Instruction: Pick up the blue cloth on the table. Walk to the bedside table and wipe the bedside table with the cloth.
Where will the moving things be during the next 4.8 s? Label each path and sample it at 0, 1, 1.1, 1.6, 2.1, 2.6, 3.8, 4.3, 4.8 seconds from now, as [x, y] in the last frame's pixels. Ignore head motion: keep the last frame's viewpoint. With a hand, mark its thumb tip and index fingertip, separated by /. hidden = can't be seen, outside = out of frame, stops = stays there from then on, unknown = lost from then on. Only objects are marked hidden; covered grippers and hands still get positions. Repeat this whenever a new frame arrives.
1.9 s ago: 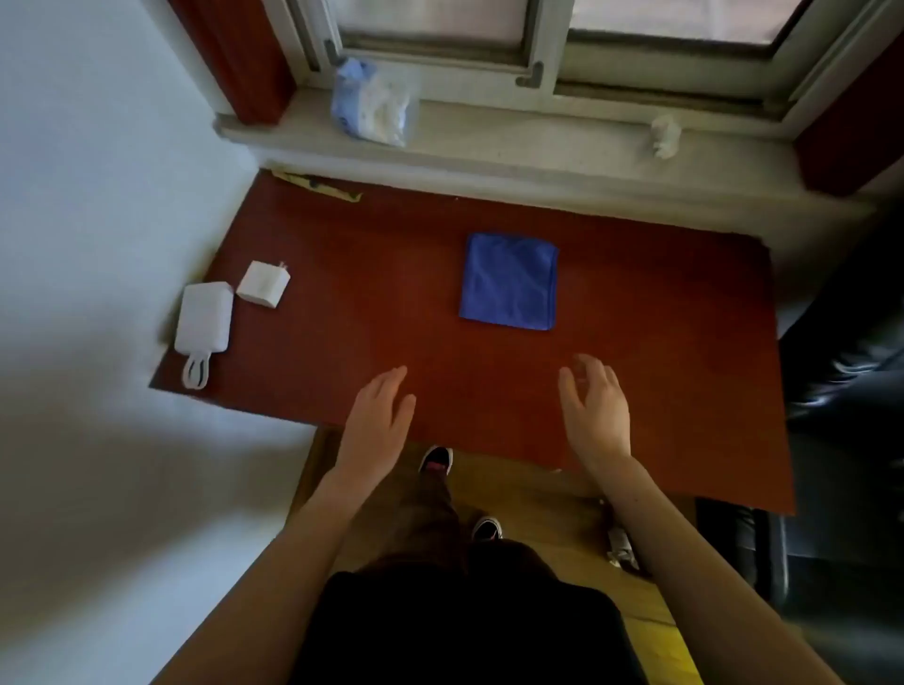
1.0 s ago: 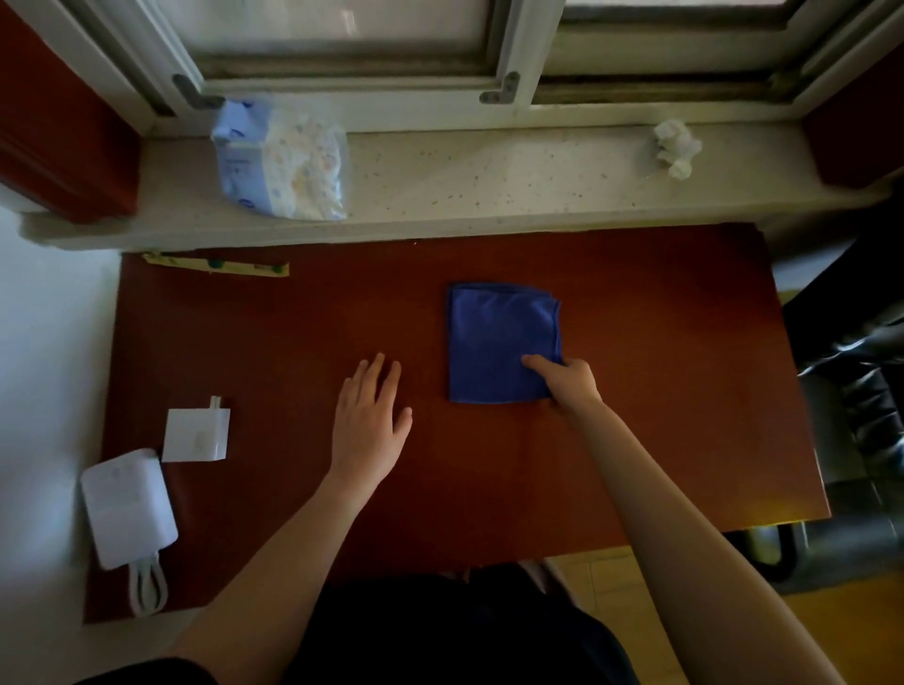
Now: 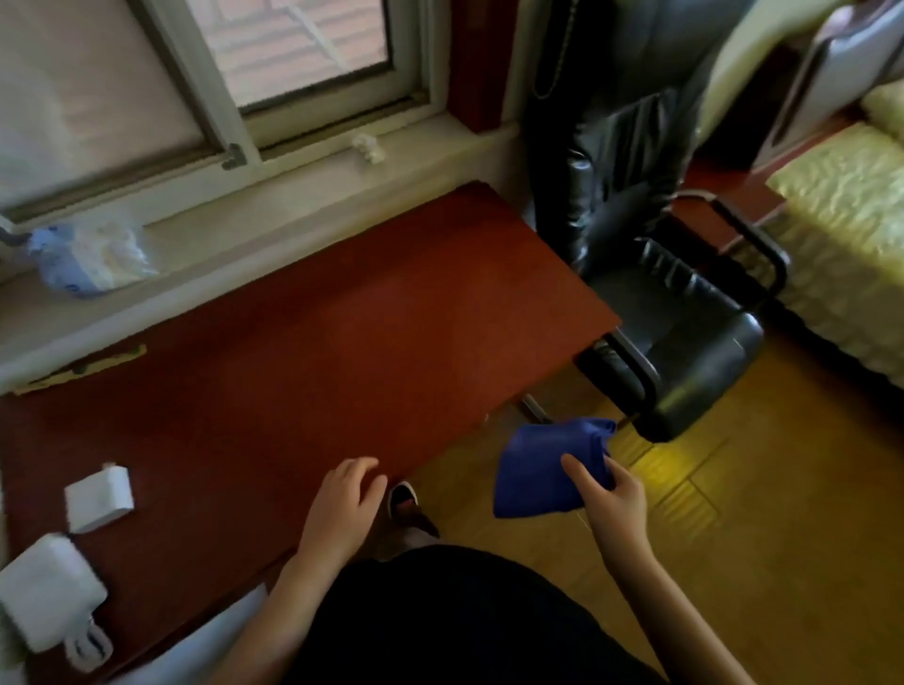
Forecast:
folded blue cloth: [548, 468] outside outside outside outside outside [747, 195] [738, 210] [652, 191]
left hand: [383, 472]/[380, 458] [730, 479]/[727, 480] [767, 461]/[761, 462] outside outside outside [708, 222]/[688, 228] [691, 230]/[677, 231] [688, 236]/[676, 234]
right hand: [567, 458]/[568, 456] outside outside outside outside outside [769, 193]/[771, 186] [733, 229]/[713, 212] [649, 198]/[633, 188]

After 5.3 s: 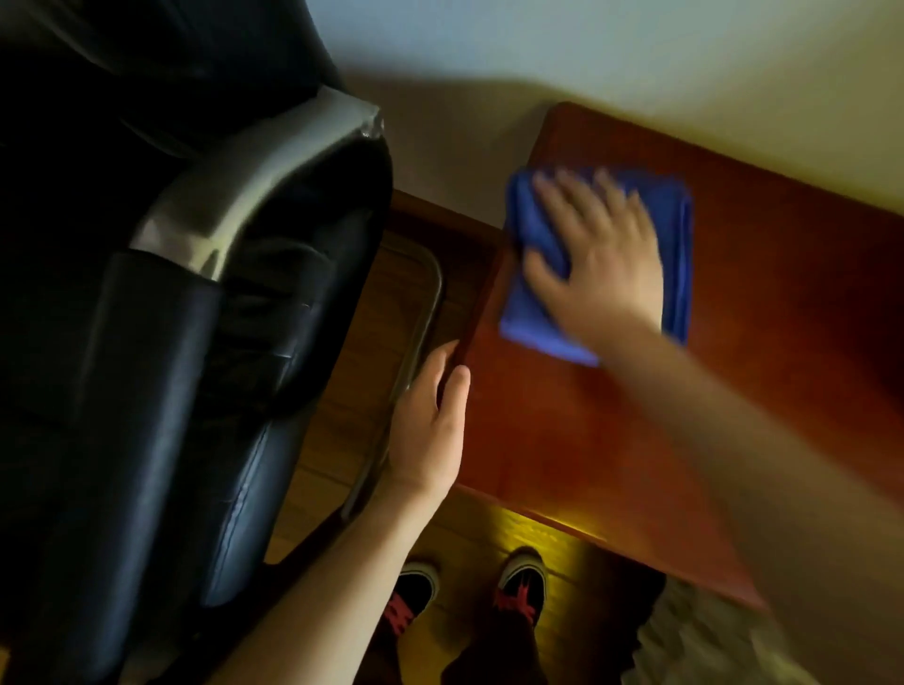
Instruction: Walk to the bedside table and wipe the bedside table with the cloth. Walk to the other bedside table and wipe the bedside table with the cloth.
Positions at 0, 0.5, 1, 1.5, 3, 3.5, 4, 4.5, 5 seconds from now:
folded blue cloth: [597, 266] [631, 498] [660, 389] [744, 235] [891, 426] [705, 486] [703, 481] outside hidden
left hand: [461, 367]/[462, 342] [482, 368]/[477, 350] [483, 367]/[478, 357] [485, 369]/[470, 361] [480, 371]/[477, 372] [480, 369]/[485, 371] [481, 373]/[482, 373] [561, 594]/[560, 503] unknown
right hand: [532, 253]/[545, 184] [555, 504]/[565, 426] [593, 374]/[619, 307] [696, 193]/[717, 143] [828, 392]/[865, 339] [626, 452]/[674, 394] [717, 547]/[752, 555] outside unknown

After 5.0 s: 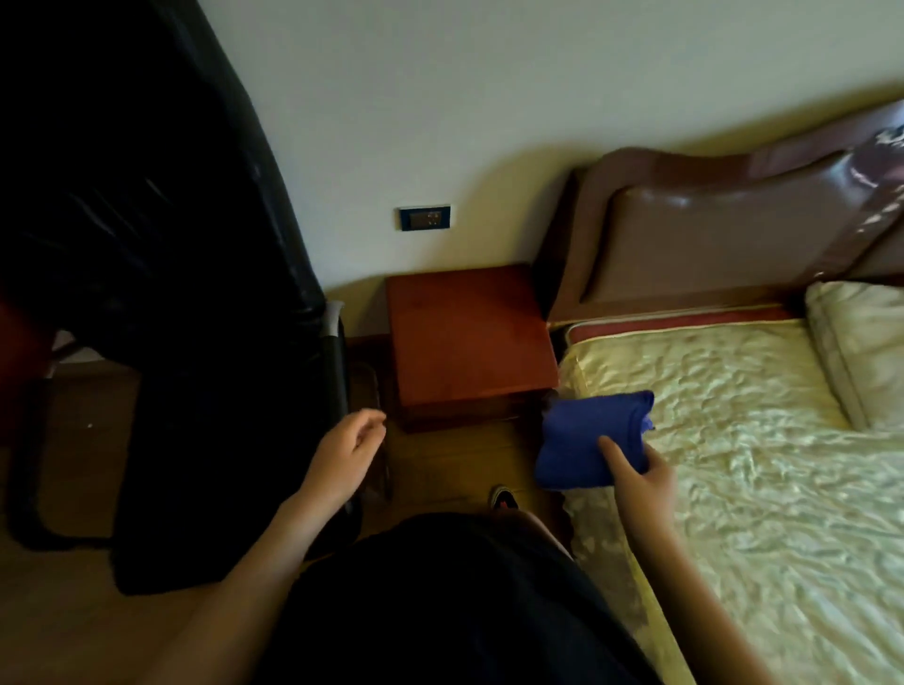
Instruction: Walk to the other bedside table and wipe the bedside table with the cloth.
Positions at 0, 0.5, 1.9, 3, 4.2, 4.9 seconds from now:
folded blue cloth: [593, 439] [654, 652] hidden hidden hidden hidden
left hand: [385, 421]/[391, 415] [490, 481]/[492, 478] outside unknown
right hand: [603, 439]/[604, 440] [684, 667]/[675, 667] unknown

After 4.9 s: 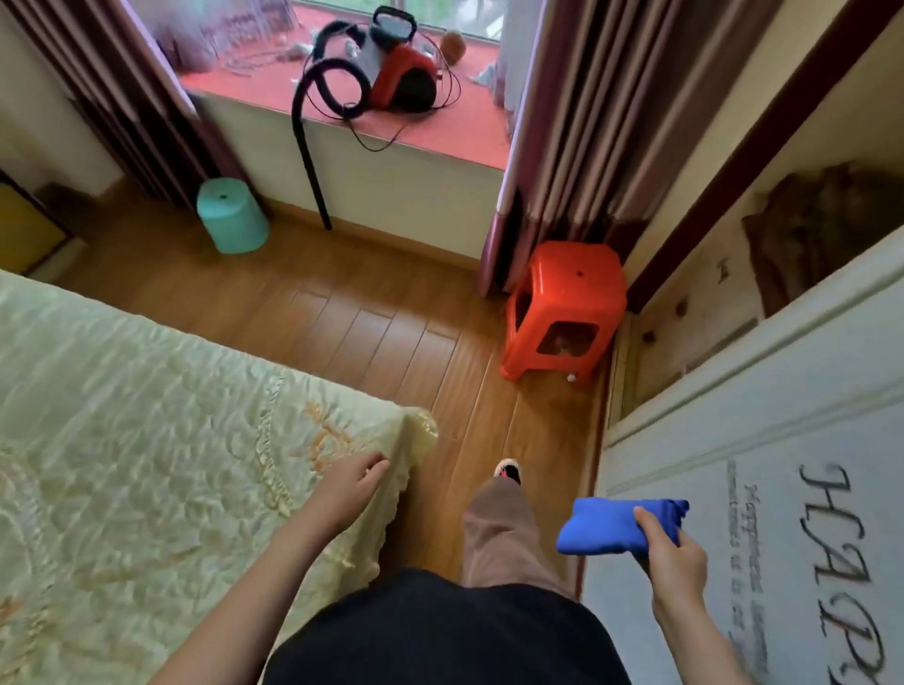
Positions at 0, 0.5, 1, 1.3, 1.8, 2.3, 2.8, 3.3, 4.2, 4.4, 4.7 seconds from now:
folded blue cloth: [619, 525] [529, 284] [404, 184] [380, 135] [237, 84] [101, 68] [34, 50] outside outside outside outside
left hand: [386, 463]/[390, 477] [380, 351]/[388, 367] [314, 270]/[325, 285] [264, 191]/[278, 199] [175, 170]/[190, 177] [51, 153]/[64, 158] outside outside outside outside outside
right hand: [639, 513]/[640, 516] [533, 275]/[533, 275] [405, 171]/[406, 175] [377, 119]/[387, 133] [233, 78]/[236, 76] [98, 59]/[104, 61] [29, 41]/[35, 44] outside outside outside outside

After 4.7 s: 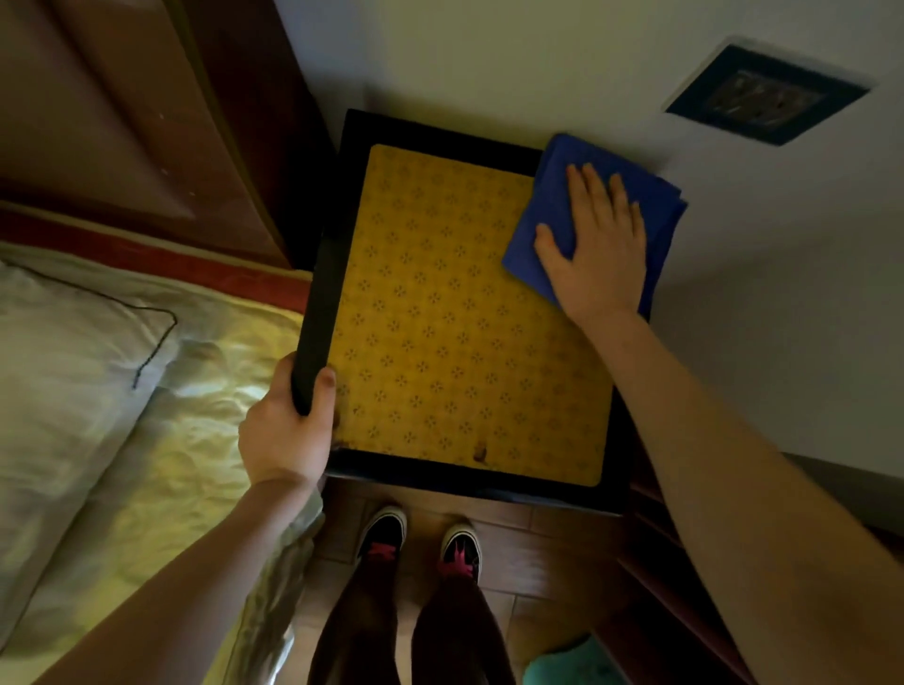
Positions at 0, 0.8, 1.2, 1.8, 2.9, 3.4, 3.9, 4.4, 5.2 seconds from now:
folded blue cloth: [596, 226] [498, 311] [421, 222] [390, 318] [577, 355] [605, 253] [498, 423] [510, 475] hidden
left hand: [321, 368]/[317, 363] [321, 367]/[315, 359] [314, 368]/[307, 350] [299, 367]/[303, 341] [300, 370]/[313, 361] [300, 371]/[311, 359] [304, 383]/[314, 373] [223, 502]/[236, 458] unknown
right hand: [544, 226]/[579, 179] [443, 325]/[474, 266] [358, 226]/[383, 167] [331, 336]/[331, 280] [533, 354]/[559, 307] [552, 238]/[587, 195] [517, 445]/[574, 405] [531, 478]/[536, 456] unknown

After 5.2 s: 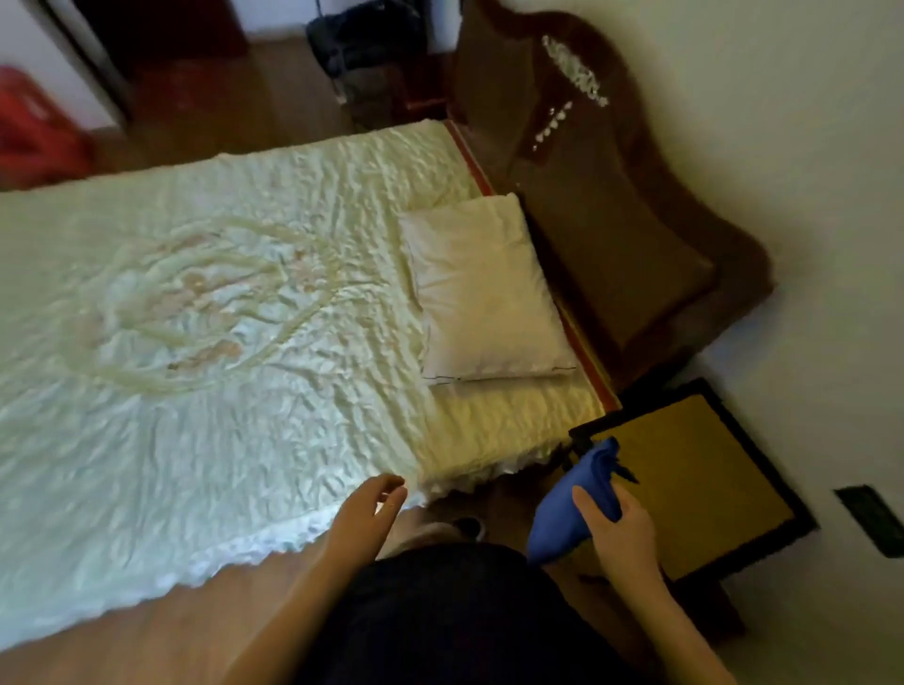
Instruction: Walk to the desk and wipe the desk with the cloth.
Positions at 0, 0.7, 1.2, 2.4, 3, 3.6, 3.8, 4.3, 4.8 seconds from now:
folded blue cloth: [571, 504] [91, 658] outside outside outside outside outside outside outside
left hand: [408, 489]/[412, 488] outside outside outside outside outside outside outside outside
right hand: [573, 489]/[578, 480] [94, 638]/[117, 633] outside outside outside outside outside outside outside

